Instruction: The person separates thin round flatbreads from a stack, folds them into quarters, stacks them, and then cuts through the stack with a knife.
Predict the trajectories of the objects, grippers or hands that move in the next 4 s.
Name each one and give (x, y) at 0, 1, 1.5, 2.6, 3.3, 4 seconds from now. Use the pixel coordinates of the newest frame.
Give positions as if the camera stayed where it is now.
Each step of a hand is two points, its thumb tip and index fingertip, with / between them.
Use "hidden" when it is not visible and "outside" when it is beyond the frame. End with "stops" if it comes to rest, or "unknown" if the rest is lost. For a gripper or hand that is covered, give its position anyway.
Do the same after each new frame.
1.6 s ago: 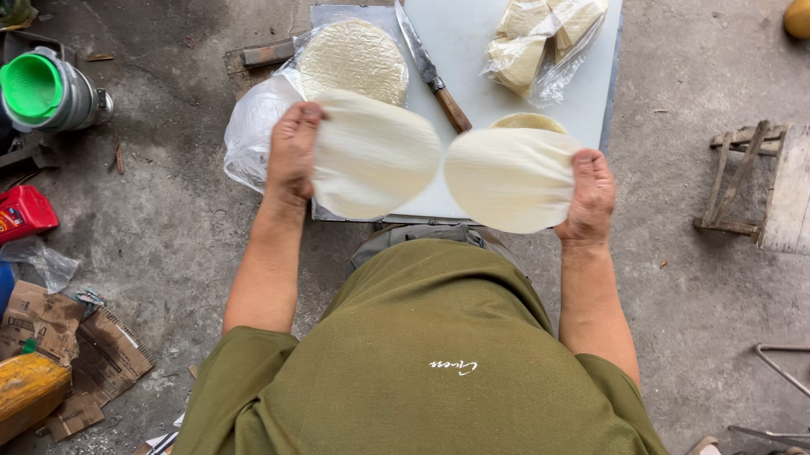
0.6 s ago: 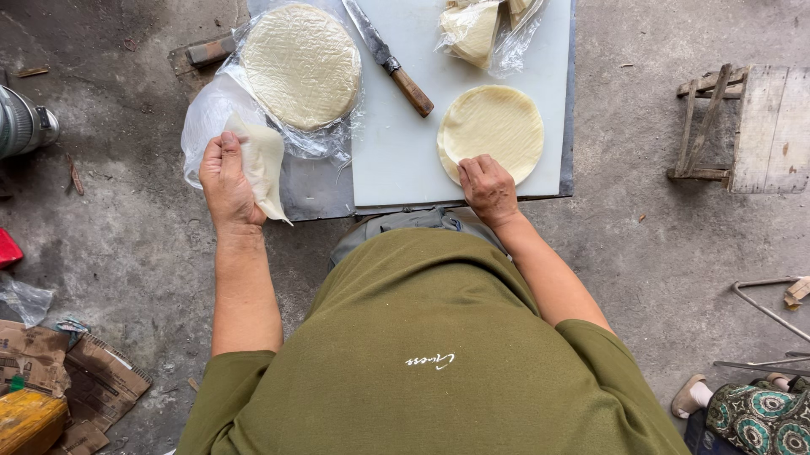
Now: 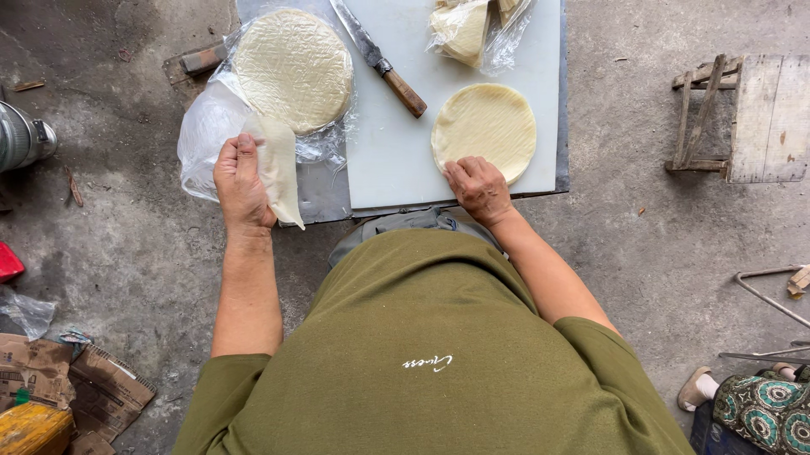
thin round flatbread: (278, 167) (335, 169) (427, 142) (485, 124) (480, 129) (481, 130)
left hand: (243, 137)/(259, 145) (319, 128)/(335, 138) (389, 161)/(382, 147) (460, 139)/(445, 131) (436, 146)/(432, 148) (435, 156)/(432, 160)
right hand: (447, 174)/(449, 165) (446, 178)/(446, 164) (461, 146)/(452, 147) (476, 175)/(469, 159) (491, 173)/(486, 163) (497, 184)/(493, 167)

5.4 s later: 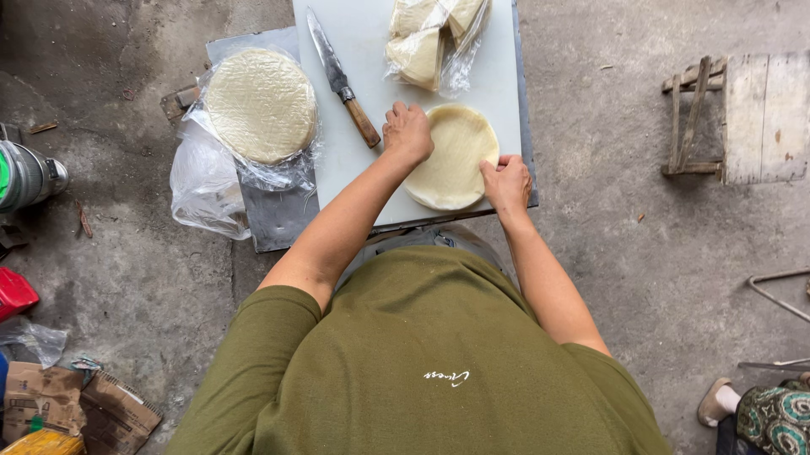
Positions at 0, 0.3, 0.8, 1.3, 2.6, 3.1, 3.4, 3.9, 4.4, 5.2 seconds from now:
wooden-handled knife: (340, 82) (340, 82) (340, 82) (340, 82) (454, 157) (447, 163) stops
left hand: (419, 138)/(412, 118) (422, 138)/(414, 118) (414, 164)/(395, 147) (406, 173)/(386, 157) (424, 180)/(419, 147) (423, 152)/(424, 113) (423, 155)/(424, 114) (391, 127)/(389, 103) (424, 160)/(444, 126) (423, 165)/(440, 131)
right hand: (482, 165)/(501, 163) (478, 168)/(499, 163) (478, 157)/(492, 143) (468, 150)/(475, 127) (469, 203)/(478, 166) (459, 209)/(463, 171) (459, 208)/(462, 170) (458, 211)/(462, 170) (458, 211)/(462, 169) (462, 198)/(466, 194)

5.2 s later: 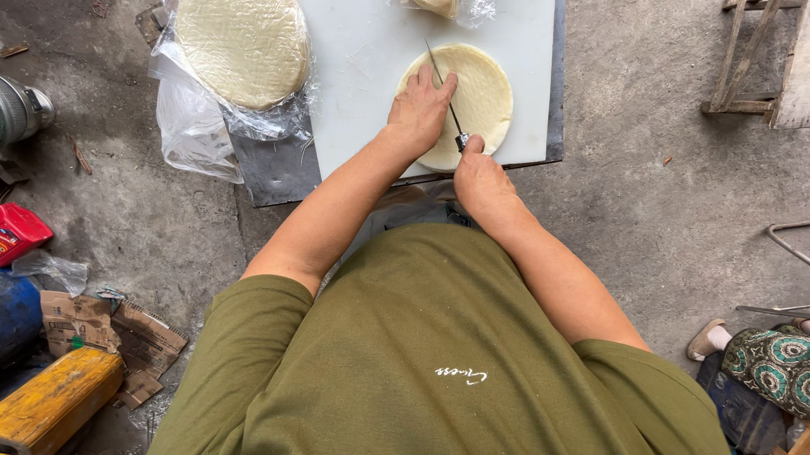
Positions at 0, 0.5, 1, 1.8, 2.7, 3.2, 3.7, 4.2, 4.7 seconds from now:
wooden-handled knife: (456, 121) (456, 119) (458, 124) (467, 147) (474, 151) (471, 154) (471, 162) (484, 196) (500, 194)
left hand: (428, 116)/(451, 73) (429, 113)/(452, 73) (423, 115)/(450, 68) (419, 116)/(447, 67) (436, 138)/(468, 88) (439, 146)/(467, 86) (435, 148)/(464, 89) (430, 145)/(461, 87) (421, 109)/(390, 76)
right hand: (472, 160)/(477, 153) (473, 149)/(479, 149) (476, 162)/(481, 158) (483, 187)/(488, 179) (490, 183)/(497, 183) (492, 168)/(492, 188) (489, 198)/(496, 194) (505, 225)/(508, 237) (500, 239)/(522, 222)

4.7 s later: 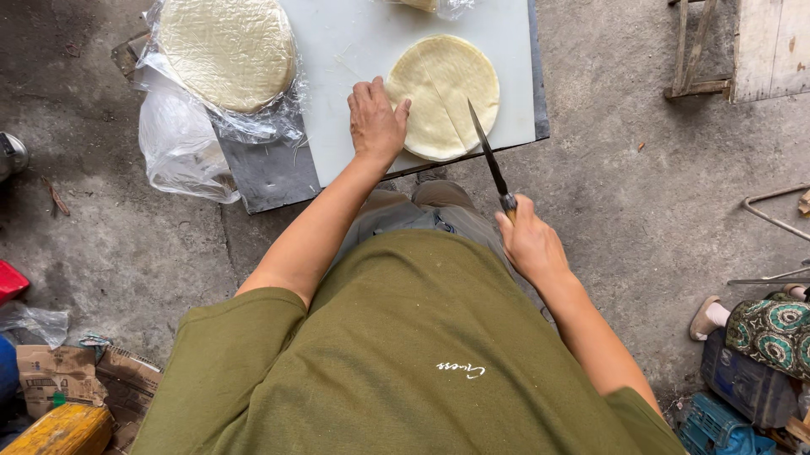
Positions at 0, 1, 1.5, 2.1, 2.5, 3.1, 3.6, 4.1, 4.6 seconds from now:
wooden-handled knife: (496, 173) (472, 146) (453, 118) (478, 171) (509, 220) (431, 64) (316, 7) (314, 16) (314, 16)
left hand: (411, 105)/(379, 76) (409, 100)/(425, 78) (409, 97)/(434, 65) (407, 99)/(431, 61) (405, 94)/(421, 56) (414, 95)/(385, 86) (409, 118)/(382, 111) (412, 110)/(383, 107) (390, 102)/(376, 105)
right hand: (500, 218)/(519, 200) (475, 179)/(493, 168) (455, 149)/(472, 137) (483, 202)/(503, 179) (523, 250)/(534, 227) (461, 106)/(468, 79) (349, 42)/(349, 16) (440, 117)/(439, 69) (437, 117)/(435, 70)

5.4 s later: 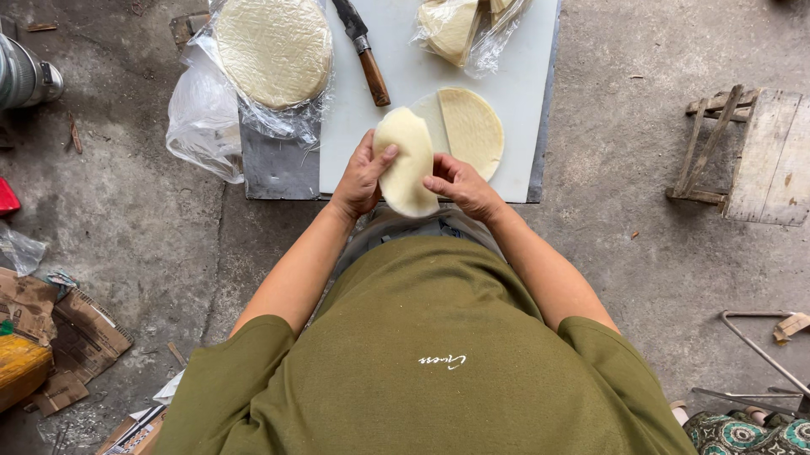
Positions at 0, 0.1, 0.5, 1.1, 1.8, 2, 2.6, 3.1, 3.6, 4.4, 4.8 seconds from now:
half-round stack of flatbreads: (406, 162) (403, 171) (394, 175) (392, 179) (427, 142) (431, 139) (431, 136) (434, 149) (440, 150) (436, 153) (438, 182)
left hand: (392, 148)/(395, 137) (385, 157)/(389, 144) (377, 171)/(385, 152) (390, 145)/(394, 140) (425, 117)/(409, 93) (427, 116)/(414, 93) (418, 147)/(392, 133) (417, 145)/(396, 139) (430, 140)/(417, 130) (425, 152)/(413, 127) (424, 201)/(415, 183)
right hand: (428, 179)/(422, 163) (421, 188)/(417, 180) (419, 209)/(415, 179) (410, 204)/(412, 193) (444, 177)/(451, 181) (447, 176)/(453, 181) (460, 190)/(473, 198) (468, 185)/(479, 188) (460, 192)/(468, 193) (468, 168)/(464, 147) (481, 155)/(485, 145)

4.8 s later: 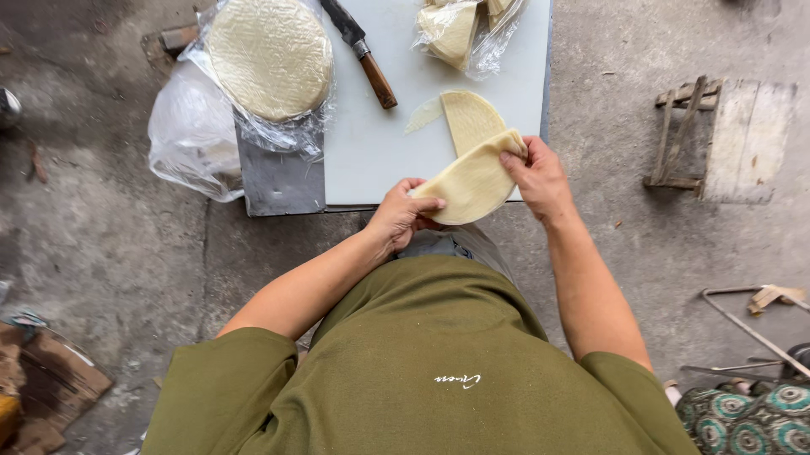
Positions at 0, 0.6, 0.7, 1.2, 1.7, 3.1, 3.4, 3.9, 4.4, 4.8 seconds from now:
stack of flatbreads: (471, 119) (471, 119) (471, 119) (471, 119) (465, 133) (452, 126) (471, 139) (487, 138) (492, 140) (467, 154)
half-round stack of flatbreads: (472, 181) (472, 141) (473, 140) (466, 142) (465, 140) hidden hidden hidden hidden hidden
left hand: (442, 201)/(430, 184) (479, 183)/(485, 187) (480, 181)/(487, 186) (471, 186)/(477, 198) (461, 145)/(434, 120) (463, 141)/(448, 122) (488, 151)/(469, 130) (482, 157)/(467, 184) (493, 153)/(497, 154) (468, 148)/(453, 135)
right hand: (501, 153)/(503, 143) (457, 104)/(459, 92) (457, 104)/(459, 91) (451, 102)/(455, 87) (482, 151)/(499, 114) (489, 115)/(509, 99) (500, 125)/(517, 112) (518, 129)/(508, 129) (524, 139)/(516, 129) (514, 145)/(515, 136)

